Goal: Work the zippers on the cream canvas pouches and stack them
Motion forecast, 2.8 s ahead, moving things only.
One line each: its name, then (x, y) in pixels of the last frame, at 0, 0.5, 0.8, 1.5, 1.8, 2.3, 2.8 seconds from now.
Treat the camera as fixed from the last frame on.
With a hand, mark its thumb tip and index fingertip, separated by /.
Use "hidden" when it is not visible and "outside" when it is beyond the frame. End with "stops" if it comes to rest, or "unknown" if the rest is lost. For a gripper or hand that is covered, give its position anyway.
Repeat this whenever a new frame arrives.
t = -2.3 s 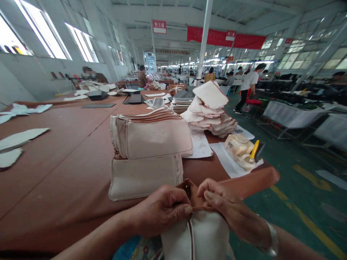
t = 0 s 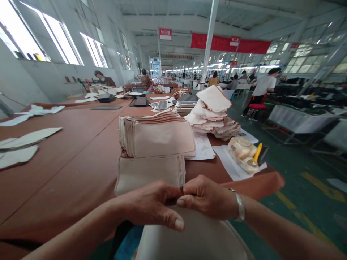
cream pouch with brown lining: (192, 237) (193, 226) (201, 228) (204, 223) (210, 224) (212, 223) (224, 220)
left hand: (182, 232)/(170, 217) (173, 210)/(169, 209) (196, 205)/(197, 204) (199, 194)/(194, 201) (203, 198)/(199, 207) (216, 199)/(217, 206) (229, 202)/(226, 196)
right hand: (184, 207)/(201, 208) (210, 213)/(205, 204) (210, 216)/(206, 206) (205, 192)/(210, 202) (206, 185)/(212, 196) (218, 215)/(217, 208) (230, 207)/(218, 187)

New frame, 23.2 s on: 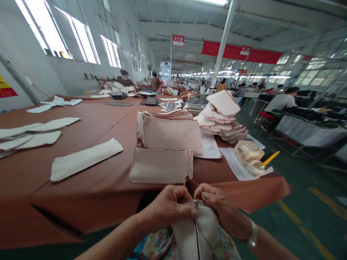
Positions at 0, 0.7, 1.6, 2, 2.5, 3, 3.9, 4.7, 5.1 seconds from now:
cream pouch with brown lining: (195, 231) (195, 236) (192, 242) (193, 242) (192, 244) (190, 244) (190, 244) (191, 256) outside
left hand: (200, 216)/(190, 211) (186, 206)/(187, 210) (188, 210)/(188, 215) (188, 203)/(185, 214) (197, 212)/(191, 217) (196, 210)/(191, 215) (195, 202)/(188, 219) (192, 225)/(190, 226) (198, 220)/(190, 228)
right hand: (199, 199)/(199, 205) (191, 208)/(190, 214) (191, 209)/(197, 218) (195, 211)/(197, 213) (196, 203)/(201, 209) (196, 210)/(197, 213) (196, 210)/(198, 213) (201, 227)/(191, 222) (208, 237)/(197, 228)

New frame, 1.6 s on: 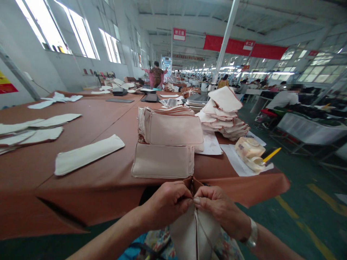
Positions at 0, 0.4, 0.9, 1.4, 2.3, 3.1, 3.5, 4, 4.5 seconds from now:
cream pouch with brown lining: (194, 231) (195, 231) (194, 232) (192, 233) (192, 232) (193, 244) (195, 247) (204, 244) (202, 243)
left hand: (190, 202)/(190, 206) (190, 195)/(187, 206) (199, 203)/(193, 209) (198, 202)/(192, 206) (197, 194)/(190, 210) (194, 215)/(192, 217) (200, 211)/(192, 218) (204, 214)/(192, 221) (207, 246)/(198, 224)
right hand: (193, 201)/(199, 209) (197, 203)/(199, 204) (198, 195)/(203, 201) (198, 202)/(199, 205) (197, 202)/(199, 205) (203, 218)/(193, 213) (210, 227)/(199, 218) (207, 212)/(217, 225) (210, 216)/(212, 223)

